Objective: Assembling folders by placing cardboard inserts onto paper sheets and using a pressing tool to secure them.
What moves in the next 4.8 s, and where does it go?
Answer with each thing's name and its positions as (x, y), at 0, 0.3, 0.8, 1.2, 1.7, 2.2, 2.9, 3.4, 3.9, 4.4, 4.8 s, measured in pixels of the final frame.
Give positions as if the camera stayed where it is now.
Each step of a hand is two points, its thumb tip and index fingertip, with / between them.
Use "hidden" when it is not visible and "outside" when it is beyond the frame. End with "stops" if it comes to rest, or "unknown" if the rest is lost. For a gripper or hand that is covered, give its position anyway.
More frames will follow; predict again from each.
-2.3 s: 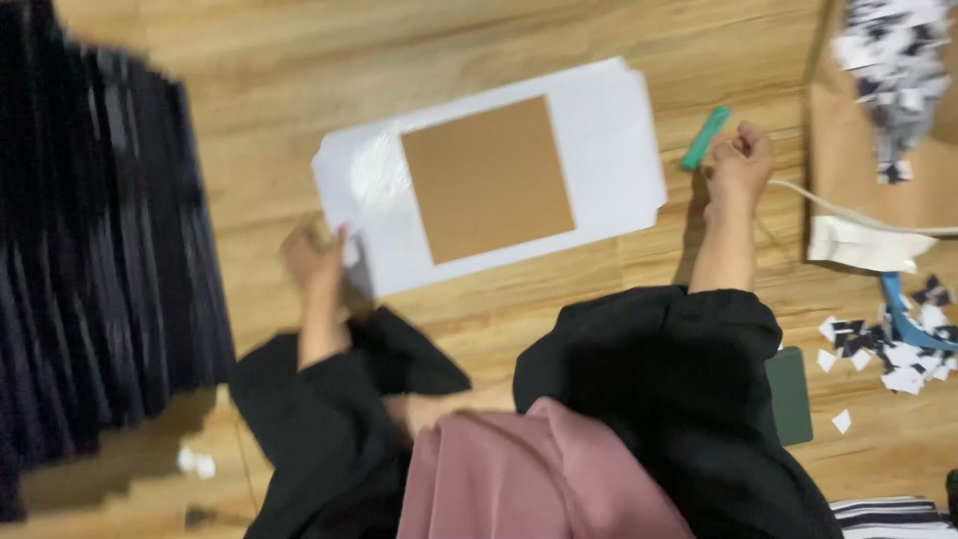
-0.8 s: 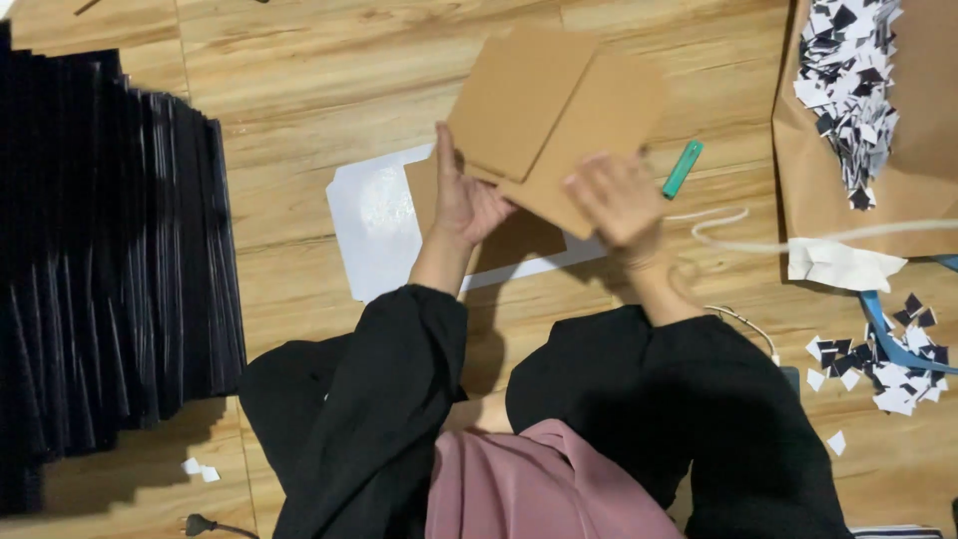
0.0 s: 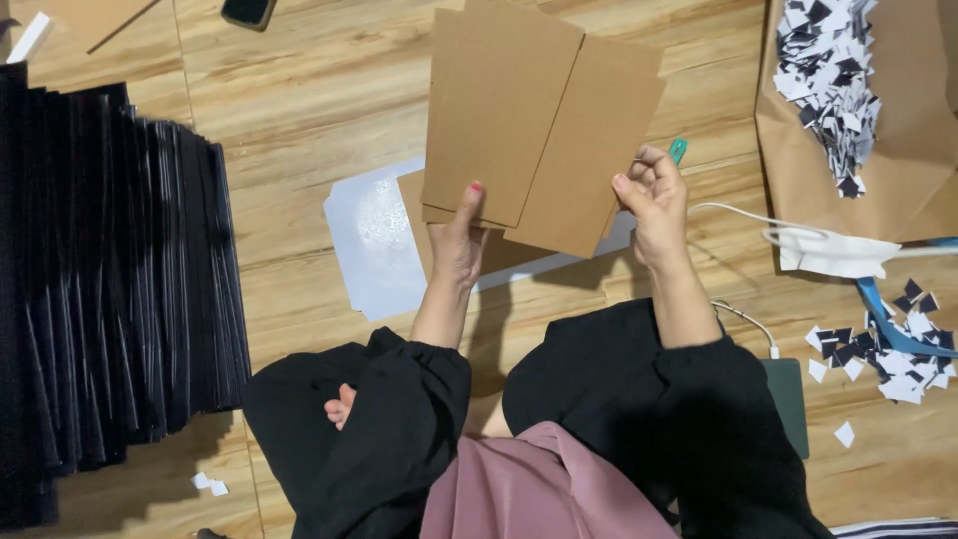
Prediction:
narrow cardboard panel: (516, 112) (521, 131) (538, 194) (515, 248) (532, 255) (560, 240) (461, 301) (430, 302) (447, 289) (572, 160) (568, 186)
narrow cardboard panel: (494, 120) (505, 138) (523, 197) (500, 242) (526, 252) (555, 241) (458, 304) (424, 306) (416, 298) (355, 274) (371, 276)
large cardboard sheet: (584, 150) (619, 140) (596, 190) (473, 220) (432, 230) (113, 396) (219, 514) stops
left hand: (480, 182)/(463, 170) (487, 209)/(477, 195) (504, 263)/(481, 237) (449, 278)/(443, 263) (405, 274)/(397, 279) (51, 464)/(2, 454) (167, 422)/(124, 410) (402, 314)/(382, 307) (393, 306)/(391, 297) (330, 297)/(334, 287) (344, 292)/(345, 285)
right hand: (614, 174)/(631, 150) (683, 152)/(706, 115) (614, 195)/(675, 155) (543, 248)/(551, 237) (589, 229)/(552, 225) (585, 235)/(590, 227) (482, 288)/(482, 282) (454, 290)/(452, 282) (451, 281)/(445, 280) (605, 155)/(608, 134) (602, 174)/(598, 158)

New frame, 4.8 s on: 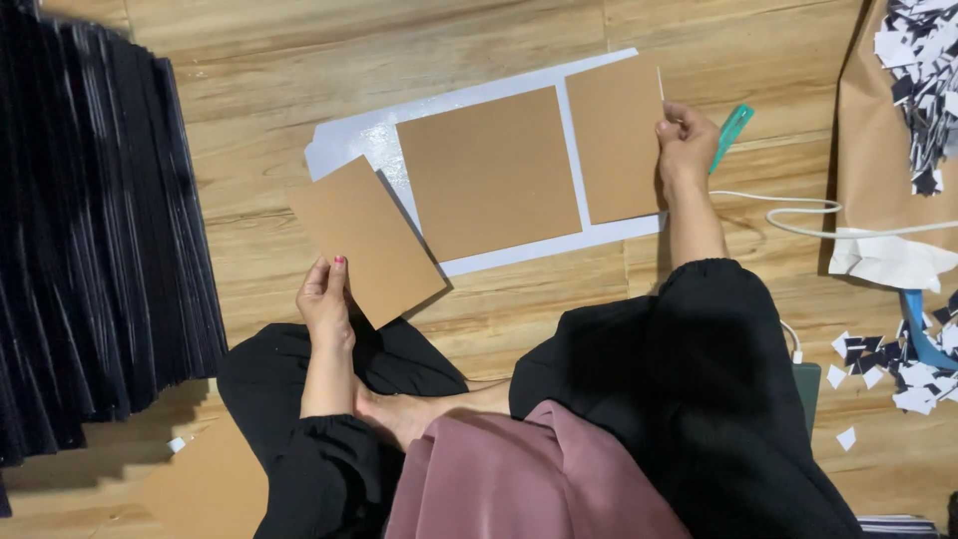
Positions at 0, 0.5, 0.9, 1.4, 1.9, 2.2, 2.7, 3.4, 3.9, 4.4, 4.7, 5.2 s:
narrow cardboard panel: (368, 241) (365, 240) (363, 240) (361, 242) (361, 244) (361, 243) (360, 243) (359, 245) (360, 243) (360, 244) (348, 229) (375, 202)
left hand: (337, 263)/(337, 251) (335, 262)/(338, 251) (334, 259)/(338, 252) (333, 263)/(336, 253) (332, 264)/(336, 253) (333, 262)/(336, 253) (333, 263)/(337, 252) (332, 264)/(336, 255) (333, 262)/(336, 252) (333, 263)/(336, 254) (317, 252)/(313, 252) (344, 209)/(336, 203)
right hand: (663, 130)/(663, 108) (656, 128)/(655, 110) (654, 131)/(652, 115) (655, 135)/(650, 119) (653, 138)/(650, 121) (653, 138)/(649, 122) (653, 135)/(654, 120) (603, 178)/(655, 133) (602, 180)/(653, 135) (602, 180)/(654, 138) (610, 158)/(663, 115) (580, 181)/(608, 143)

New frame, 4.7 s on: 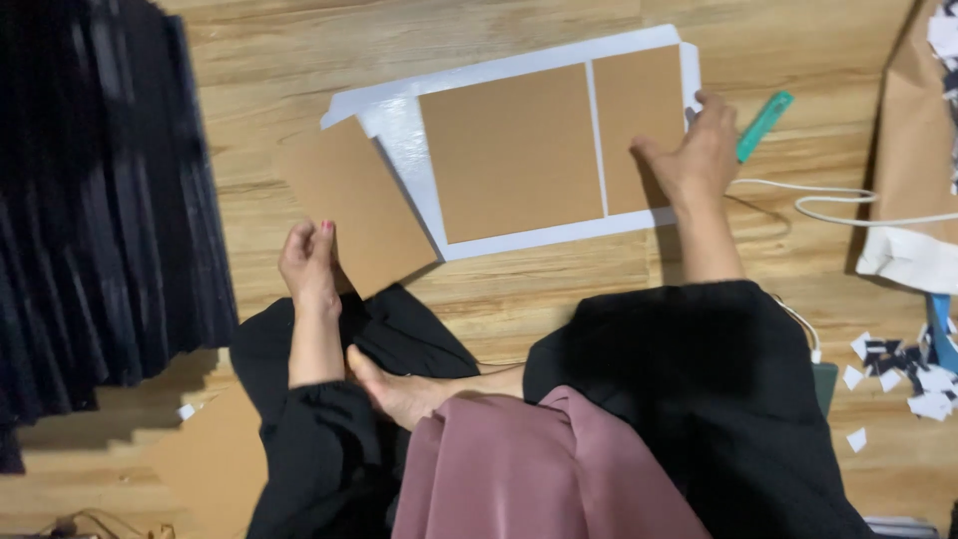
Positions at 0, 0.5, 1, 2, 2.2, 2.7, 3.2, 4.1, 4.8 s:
narrow cardboard panel: (359, 205) (387, 177) (389, 177) (389, 178) (388, 178) stops
left hand: (327, 229)/(323, 228) (355, 184)/(347, 177) (364, 185)/(353, 181) (366, 188)/(351, 189) (368, 190)/(350, 191) (366, 189)/(347, 189) (367, 188)/(347, 183) (361, 242)/(345, 171) (362, 245)/(342, 172)
right hand: (639, 142)/(699, 97) (605, 165)/(638, 126) (607, 161)/(636, 124) (610, 161)/(639, 123) (610, 161)/(638, 125) (610, 162)/(637, 128) (600, 169)/(623, 135) (435, 243)/(432, 193) (437, 259)/(431, 191)

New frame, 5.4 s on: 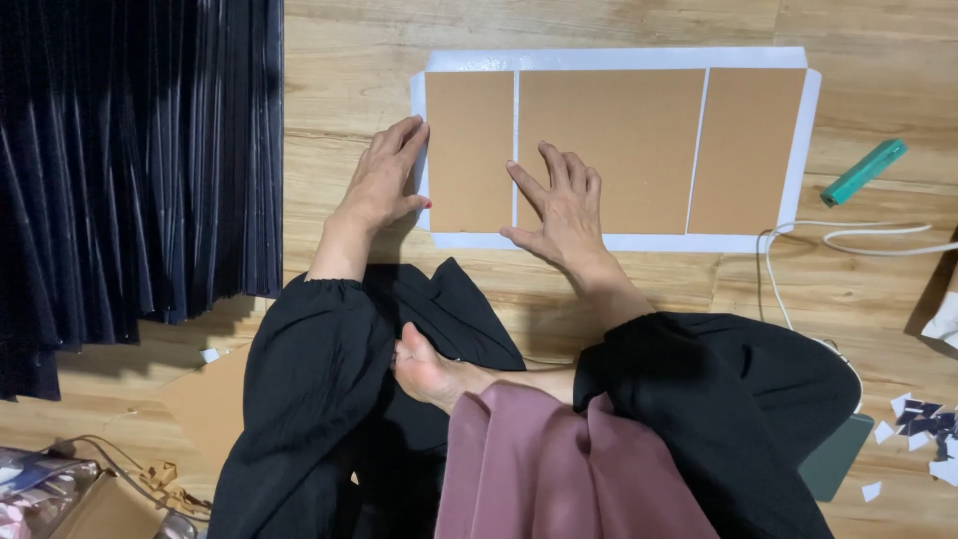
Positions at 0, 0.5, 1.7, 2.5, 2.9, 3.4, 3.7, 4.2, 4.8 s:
left hand: (428, 210)/(425, 129) (427, 210)/(427, 130) (425, 208)/(423, 131) (424, 207)/(425, 130) (424, 208)/(425, 131) (423, 208)/(425, 128) (425, 208)/(435, 125) (423, 209)/(428, 124) (450, 184)/(438, 119)
right hand: (497, 234)/(508, 169) (498, 233)/(509, 170) (497, 233)/(508, 170) (497, 234)/(508, 169) (499, 234)/(509, 168) (501, 233)/(511, 167) (506, 234)/(517, 167) (504, 236)/(512, 169) (696, 183)/(675, 173)

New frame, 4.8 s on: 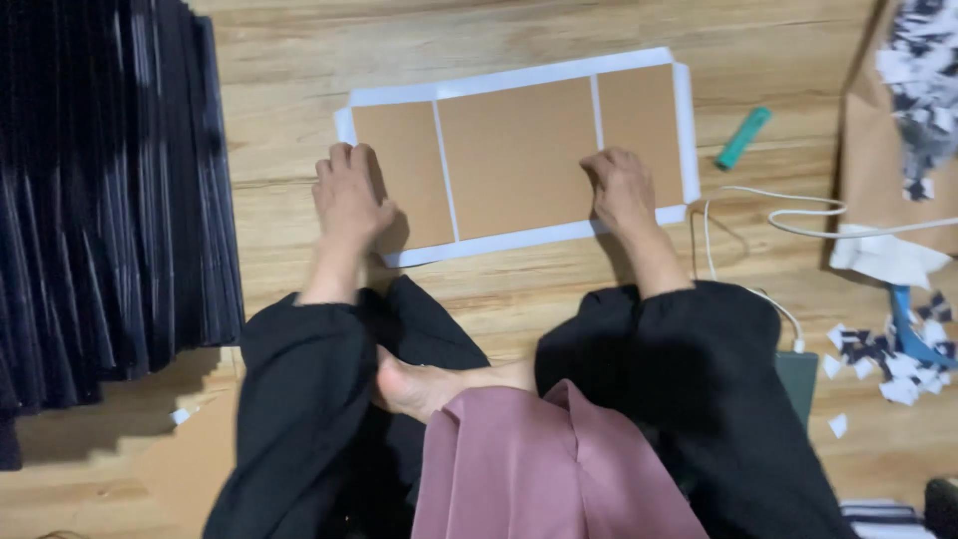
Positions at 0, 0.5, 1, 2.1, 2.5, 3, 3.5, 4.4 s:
white paper cover sheet: (519, 157) (539, 147) (533, 158) (486, 103) (479, 105) (470, 117) stops
square cardboard panel: (519, 159) (539, 146) (533, 157) (486, 103) (479, 105) (470, 118) stops
narrow cardboard panel: (639, 138) (659, 131) (657, 140) (540, 225) (539, 217) (521, 232) stops
narrow cardboard panel: (403, 175) (419, 162) (411, 176) outside outside (429, 9) (422, 18) (422, 18)
left hand: (384, 207)/(363, 151) (563, 270)/(571, 223) (473, 242)/(388, 233) (486, 177)/(480, 145) (489, 207)/(485, 166) (510, 136)/(545, 111) (521, 163)/(559, 128) (510, 43)/(517, 37)
right hand: (600, 172)/(581, 167) (718, 149)/(718, 145) (696, 146)/(709, 160) (539, 279)/(543, 271) (607, 183)/(619, 179) (562, 215)/(588, 183) (566, 213)/(562, 173) (548, 216)/(563, 139)

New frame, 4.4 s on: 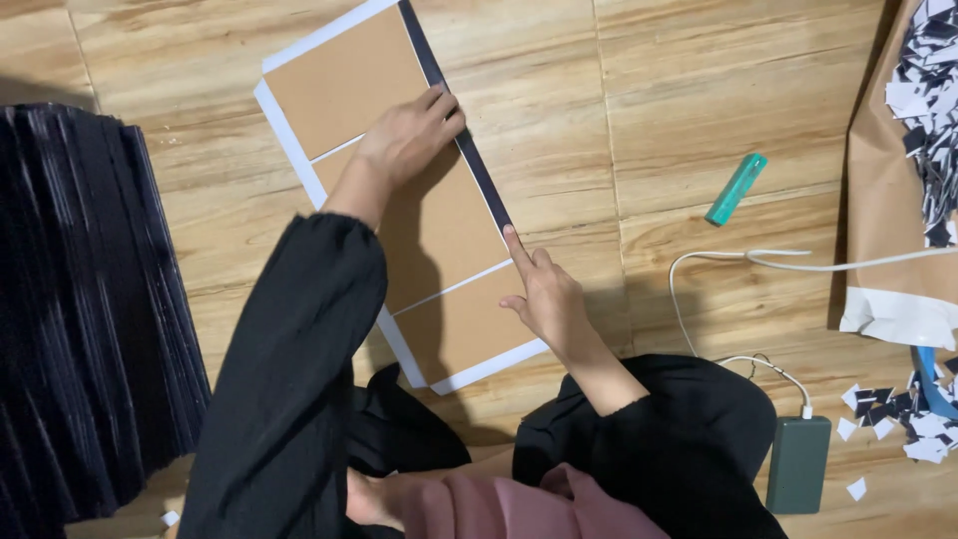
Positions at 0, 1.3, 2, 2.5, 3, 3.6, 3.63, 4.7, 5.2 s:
green pressing tool: (735, 189) (507, 263) (528, 332) (492, 203) (462, 198) (432, 82) (421, 86) (394, 31) (448, 106)
left hand: (443, 123)/(448, 117) (474, 198)/(461, 152) (466, 199)/(460, 156) (446, 203)/(455, 157) (444, 200)/(432, 142) (448, 200)/(453, 154) (448, 200)/(453, 154) (449, 202)/(444, 150) (437, 196)/(424, 140)
right hand: (503, 305)/(509, 229) (507, 271)/(508, 257) (539, 342)/(533, 322) (491, 219)/(492, 201) (471, 208)/(466, 198) (435, 103)/(435, 81) (430, 111)/(429, 89) (403, 55)/(398, 27) (446, 125)/(447, 100)

